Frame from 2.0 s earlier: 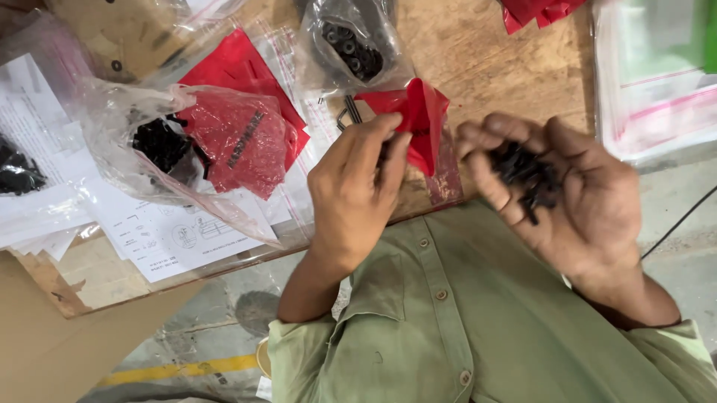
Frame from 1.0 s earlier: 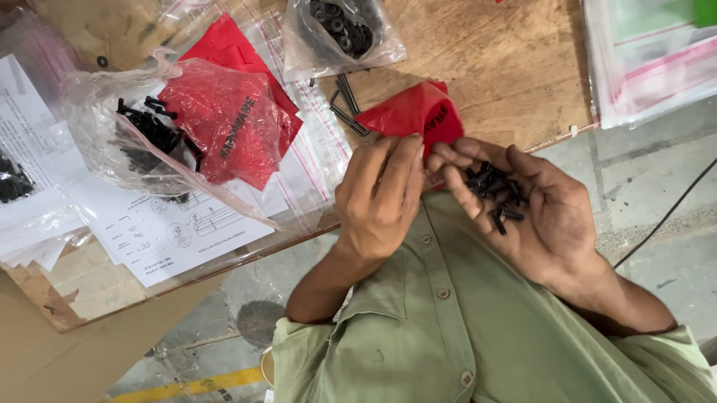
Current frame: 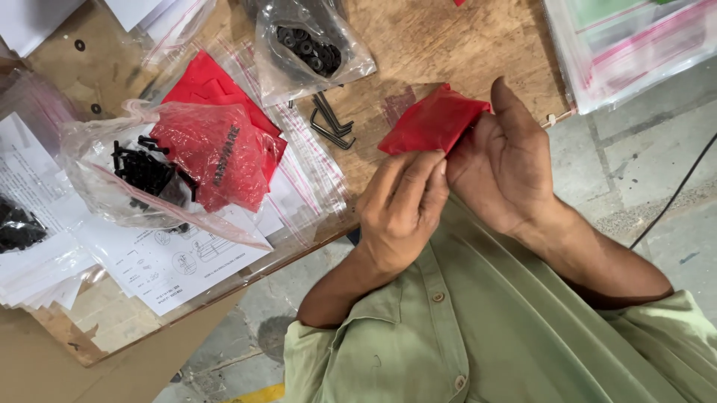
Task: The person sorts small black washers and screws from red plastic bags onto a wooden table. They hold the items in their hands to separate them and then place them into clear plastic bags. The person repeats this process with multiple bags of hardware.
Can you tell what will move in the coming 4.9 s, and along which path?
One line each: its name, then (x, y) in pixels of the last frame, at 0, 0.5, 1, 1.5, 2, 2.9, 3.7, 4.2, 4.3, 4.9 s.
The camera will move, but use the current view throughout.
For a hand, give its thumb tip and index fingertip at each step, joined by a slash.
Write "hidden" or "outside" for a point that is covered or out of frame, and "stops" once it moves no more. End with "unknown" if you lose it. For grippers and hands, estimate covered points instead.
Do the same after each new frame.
red hardware pouch: (435, 123) (432, 122) (430, 136) outside outside stops
red hardware pouch: hidden hidden hidden hidden hidden hidden hidden (301, 143) (325, 137) (376, 159)
left hand: (442, 164)/(437, 149) (408, 157)/(400, 139) (390, 142)/(381, 128) (358, 163)/(348, 148) (358, 178)/(348, 168) (362, 195)/(340, 190) (353, 205)/(340, 205) (358, 199)/(346, 190) (348, 201)/(323, 181) (368, 198)/(327, 132)
right hand: (505, 80)/(425, 100) (464, 169)/(448, 121) (461, 157)/(460, 134) outside (430, 72)/(434, 54) (345, 184)/(307, 182) (314, 137)/(308, 132) (347, 141)/(343, 132) (376, 138)/(371, 132) (432, 146)/(415, 129)

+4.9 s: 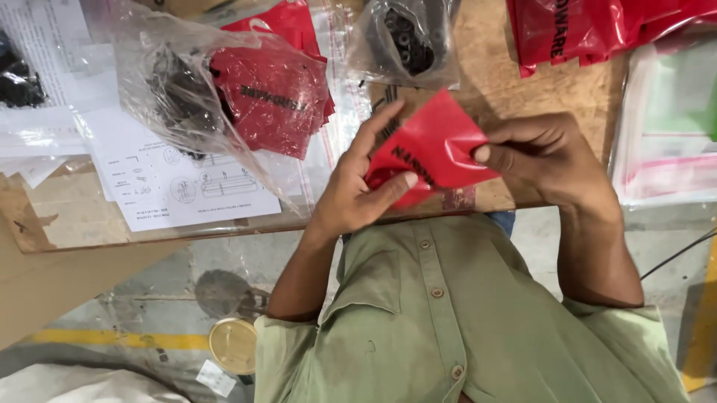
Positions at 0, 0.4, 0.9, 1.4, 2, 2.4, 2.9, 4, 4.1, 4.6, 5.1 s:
red hardware pouch: (431, 151) (447, 131) (416, 139) (328, 185) (371, 172) (381, 170) (390, 157) (428, 133) stops
black Allen key: hidden hidden hidden (395, 116) (398, 118) (405, 184) hidden hidden hidden hidden hidden
left hand: (413, 183)/(399, 107) (393, 156)/(351, 130) (379, 160)/(367, 148) (309, 205)/(302, 196) (345, 185)/(337, 173) (363, 171)/(353, 158) (374, 165)/(365, 149) (414, 159)/(412, 145) (414, 156)/(412, 144) (390, 138)/(405, 118) (357, 110)/(407, 75)
right hand: (484, 160)/(476, 140) (468, 154)/(467, 139) (438, 167)/(453, 166) (418, 131)/(414, 114) (418, 134)/(424, 121) (475, 201)/(438, 178) (444, 178)/(431, 155) (424, 43)/(422, 28) (424, 37)/(428, 29) (427, 15)/(421, 2) (429, 109)/(404, 93)

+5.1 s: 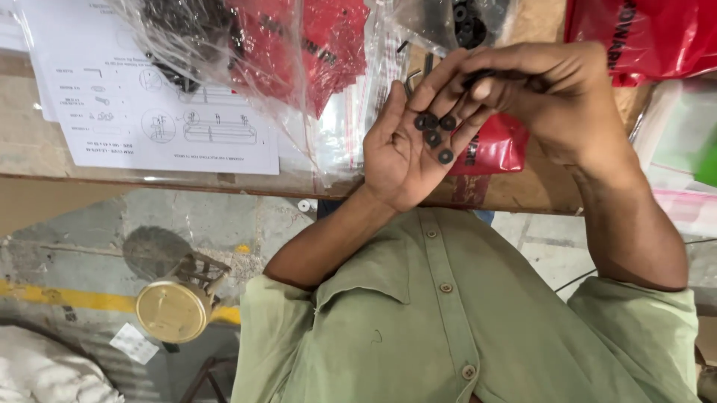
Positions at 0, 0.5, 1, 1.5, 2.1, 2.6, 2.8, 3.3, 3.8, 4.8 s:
handful of black washers: (435, 132) (421, 132) (423, 129) (427, 130) (422, 135) (415, 140) (414, 139) (420, 147) (419, 147) (423, 142)
small bunch of black washers: (493, 77) (515, 123) (487, 142) (462, 159) (455, 141) (462, 149) (465, 152) (456, 134) (470, 140) (497, 151)
left hand: (395, 79)/(457, 54) (377, 88)/(436, 51) (369, 81)/(433, 41) (370, 84)/(435, 47) (372, 86)/(439, 44) (366, 79)/(433, 40) (367, 79)/(434, 38) (375, 95)/(441, 62) stops
right hand: (482, 96)/(464, 72) (527, 111)/(518, 110) (474, 164)/(457, 145) (474, 161)/(455, 135) (468, 140)/(445, 103) (461, 156)/(440, 134) (473, 153)/(456, 125) (460, 130)/(443, 123) (446, 125)/(442, 127) (501, 117)/(482, 119)

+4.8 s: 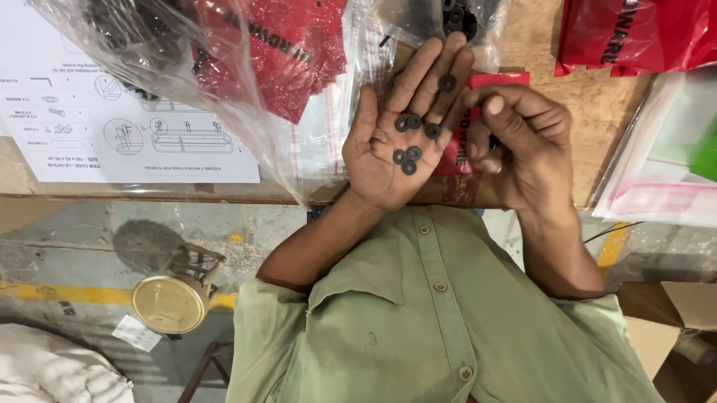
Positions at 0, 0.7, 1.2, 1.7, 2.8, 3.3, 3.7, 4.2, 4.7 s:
handful of black washers: (414, 132) (424, 126) (425, 129) (427, 136) stops
small bunch of black washers: (494, 141) (494, 117) (500, 142) hidden hidden (510, 128) (523, 122) (529, 109) (517, 99)
left hand: (365, 83)/(434, 43) (377, 83)/(443, 46) (377, 84)/(443, 50) (387, 92)/(452, 61) (383, 91)/(449, 57) stops
right hand: (499, 104)/(477, 106) (518, 98)/(491, 56) (499, 104)/(479, 85) (460, 90)/(464, 97) (471, 123)/(467, 132) (536, 105)/(513, 86) (524, 103)/(510, 85) (535, 96)/(516, 88) (537, 91)/(524, 105)

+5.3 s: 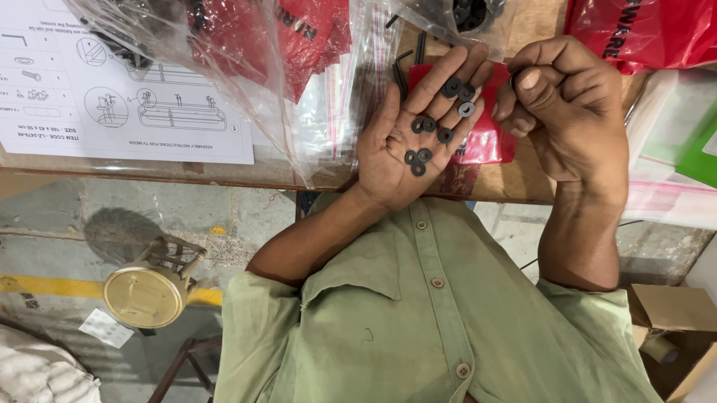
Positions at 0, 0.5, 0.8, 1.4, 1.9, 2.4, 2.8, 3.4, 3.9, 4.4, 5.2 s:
handful of black washers: (438, 124) (437, 125) (438, 122) (437, 114) (441, 118) (442, 120) (439, 120) (433, 118) (428, 116) (439, 117) (447, 108)
small bunch of black washers: (514, 81) (522, 86) (527, 89) (537, 96) (531, 108) (528, 86) (526, 68) (524, 44) hidden hidden hidden
left hand: (392, 82)/(462, 49) (393, 82)/(462, 52) (392, 86)/(457, 61) (390, 82)/(455, 55) (393, 82)/(455, 57) (395, 86)/(457, 61) (393, 85)/(456, 61) (385, 88)/(449, 58) (377, 87)/(442, 53) (390, 80)/(455, 53) (399, 71)/(466, 41)
right hand: (530, 67)/(521, 68) (500, 61)/(501, 67) (481, 64)/(474, 52) (550, 109)/(548, 30) (536, 86)/(524, 56) (501, 88)/(490, 62) (484, 92)/(481, 59) (538, 22)/outside outside (518, 97)/(526, 76) (562, 104)/(529, 76)

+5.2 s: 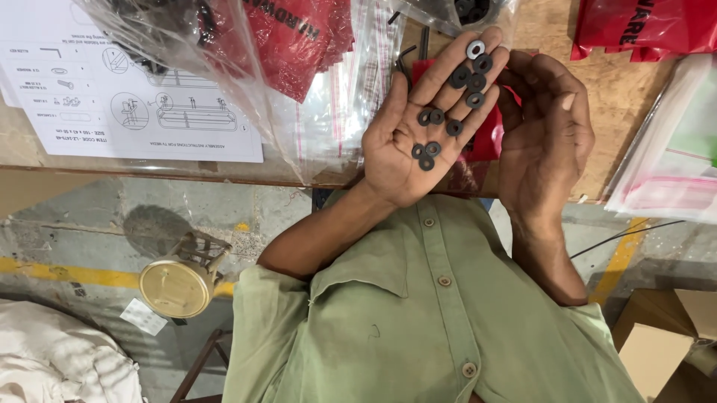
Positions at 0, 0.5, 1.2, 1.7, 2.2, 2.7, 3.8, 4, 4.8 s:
red hardware pouch: (479, 128) (479, 128) (479, 128) (479, 128) (573, 121) (580, 131) (533, 128) (581, 137) (596, 135)
handful of black washers: (450, 106) (444, 122) (508, 135) (606, 167) (603, 161) (597, 156) (599, 149) (598, 160) hidden
left hand: (399, 72)/(467, 36) (418, 77)/(452, 113) (509, 111)/(533, 46) (521, 119)/(539, 101) (522, 166)/(578, 78) (535, 123)/(572, 85) (482, 132)/(537, 91) (509, 134)/(547, 109) (510, 152)/(496, 159)
right hand: (571, 98)/(536, 69) (554, 109)/(509, 77) (538, 105)/(503, 95) (643, 145)/(625, 141) (637, 138)/(619, 135) (634, 135)/(608, 127) (637, 122)/(606, 115) (615, 126)/(598, 124) (535, 137)/(511, 148)

